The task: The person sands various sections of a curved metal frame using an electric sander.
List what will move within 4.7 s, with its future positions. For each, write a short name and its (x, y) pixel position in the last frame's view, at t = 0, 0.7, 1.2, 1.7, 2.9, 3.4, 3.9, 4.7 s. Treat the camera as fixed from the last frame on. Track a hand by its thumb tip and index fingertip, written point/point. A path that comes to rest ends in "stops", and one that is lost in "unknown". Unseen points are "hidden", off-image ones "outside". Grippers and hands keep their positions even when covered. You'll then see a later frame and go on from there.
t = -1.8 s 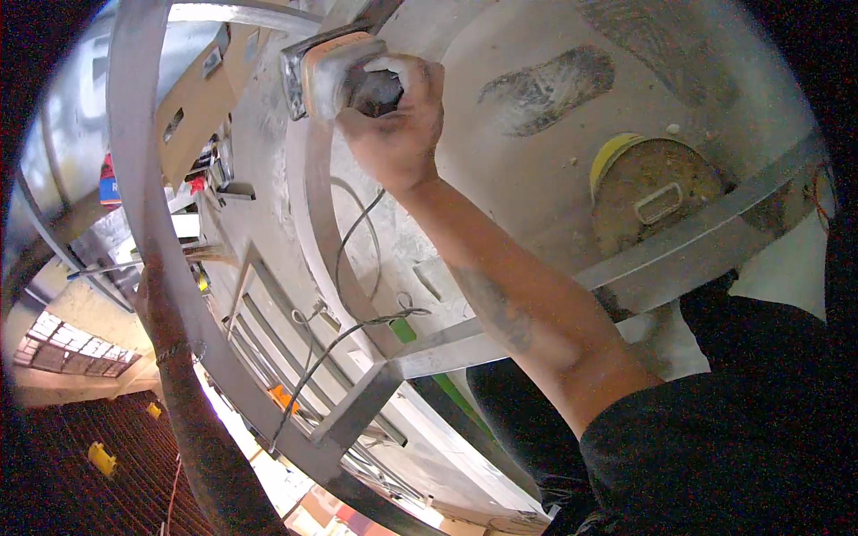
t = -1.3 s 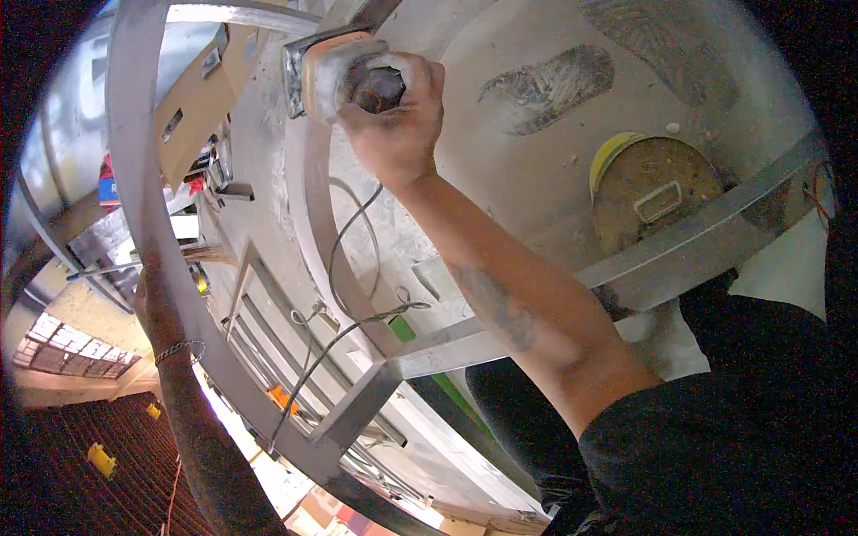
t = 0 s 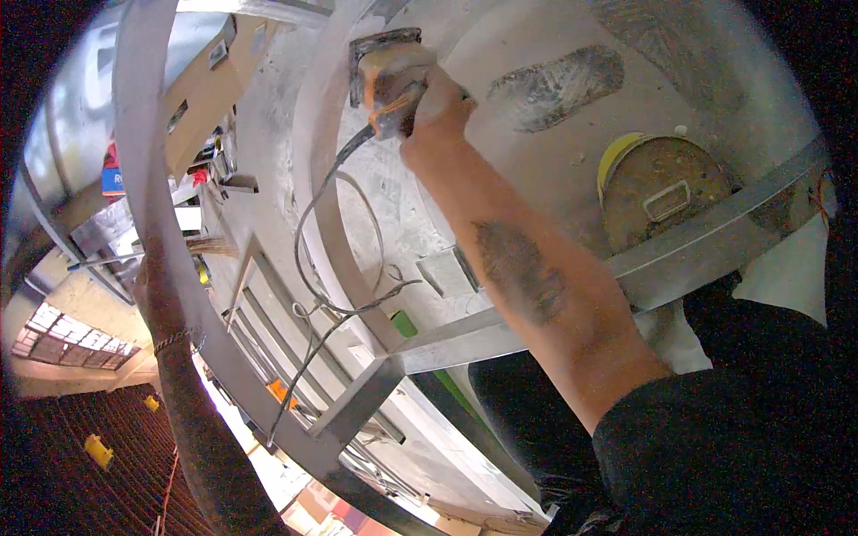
orange and grey corded electric sander: (394, 80) (345, 108) (386, 61) (367, 95) (367, 104) (378, 90) (355, 138) (373, 71)
right hand: (412, 69)/(396, 70) (376, 97)/(397, 99) (428, 45)/(403, 44) (406, 82)/(410, 91) (402, 84)/(398, 96) (408, 74)/(405, 81) (369, 120)/(399, 134) (387, 70)/(429, 74)

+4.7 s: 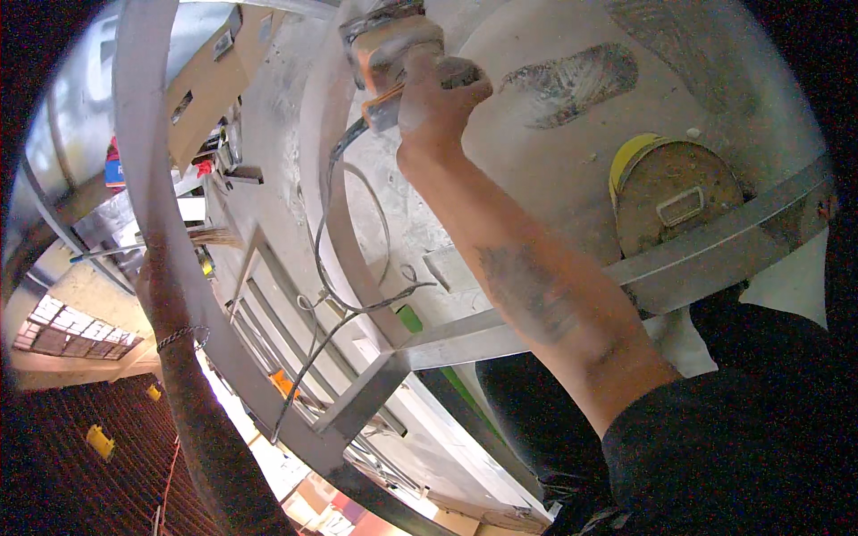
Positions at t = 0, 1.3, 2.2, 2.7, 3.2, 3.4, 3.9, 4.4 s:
orange and grey corded electric sander: (399, 56) (416, 37) (356, 188) (356, 163) (372, 114) (384, 85) (420, 33) (384, 69)
right hand: (415, 56)/(457, 62) (431, 40)/(472, 51) (365, 172)/(404, 169) (369, 149)/(402, 156) (409, 96)/(400, 103) (427, 74)/(409, 77) (473, 31)/(449, 32) (431, 59)/(411, 63)

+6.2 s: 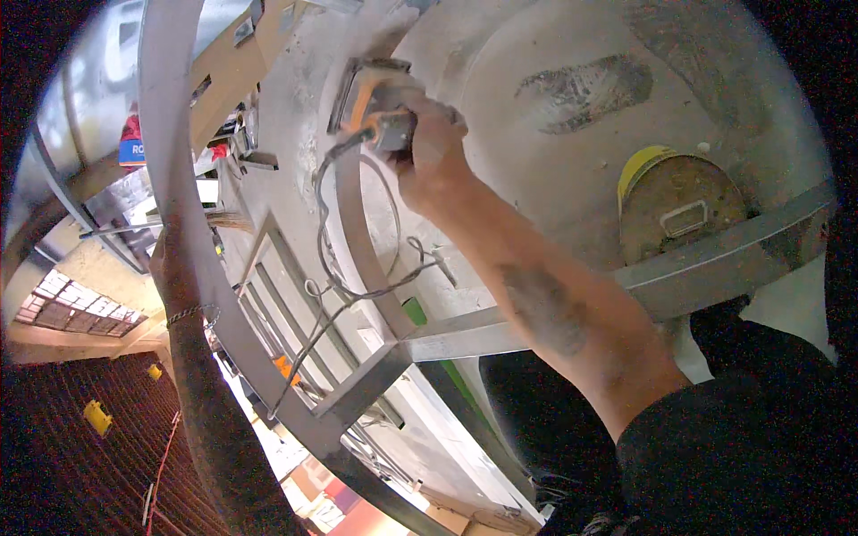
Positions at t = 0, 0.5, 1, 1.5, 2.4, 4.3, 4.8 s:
orange and grey corded electric sander: (379, 106) (411, 53) (358, 146) (374, 195) (548, 62) (583, 412) (620, 337)
left hand: (167, 218)/(188, 220) (169, 214)/(190, 223) (175, 205)/(187, 208) (181, 191)/(196, 189) (200, 119)/(199, 128) (539, 440)/(526, 433) (596, 362)/(583, 350)
right hand: (404, 95)/(393, 101) (452, 47)/(428, 48) (377, 123)/(380, 135) (386, 174)/(386, 167) (571, 21)/(568, 30) (626, 360)/(546, 361) (637, 320)/(587, 275)

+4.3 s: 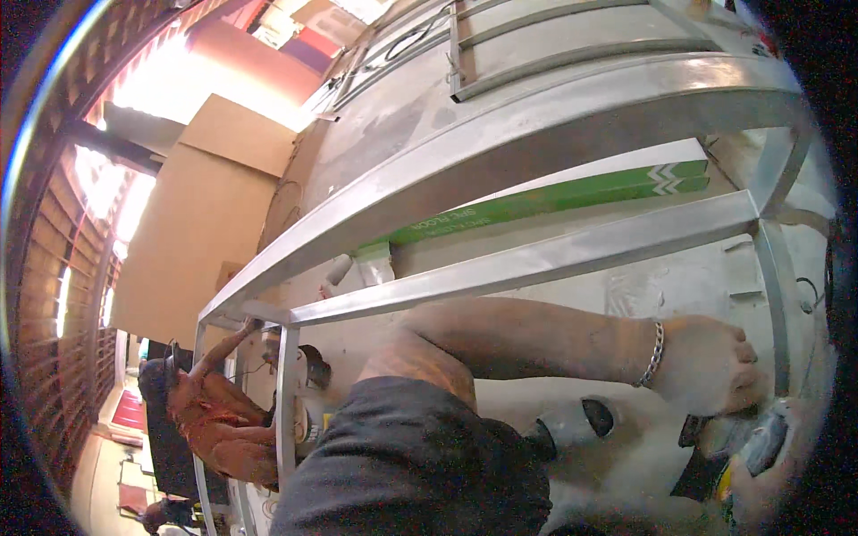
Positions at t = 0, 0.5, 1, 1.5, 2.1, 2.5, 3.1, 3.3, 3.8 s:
orange and grey corded electric sander: (735, 445) (699, 445) (686, 462) (693, 465) (727, 399) (726, 396) (734, 387) (707, 402) (727, 387)
left hand: (726, 401)/(737, 384) (682, 420)/(702, 408) (660, 443)/(674, 427) (687, 430)/(694, 420) (711, 400)/(718, 381) (712, 400)/(723, 370) (718, 367)/(718, 357) (733, 339)/(721, 319) (711, 338)/(688, 342)
right hand: (745, 470)/(781, 404) (705, 459)/(748, 413) (686, 477)/(729, 430) (704, 470)/(727, 441) (724, 403)/(748, 407) (717, 398)/(745, 402) (721, 388)/(749, 398) (708, 408)/(741, 405) (715, 428)/(753, 400)

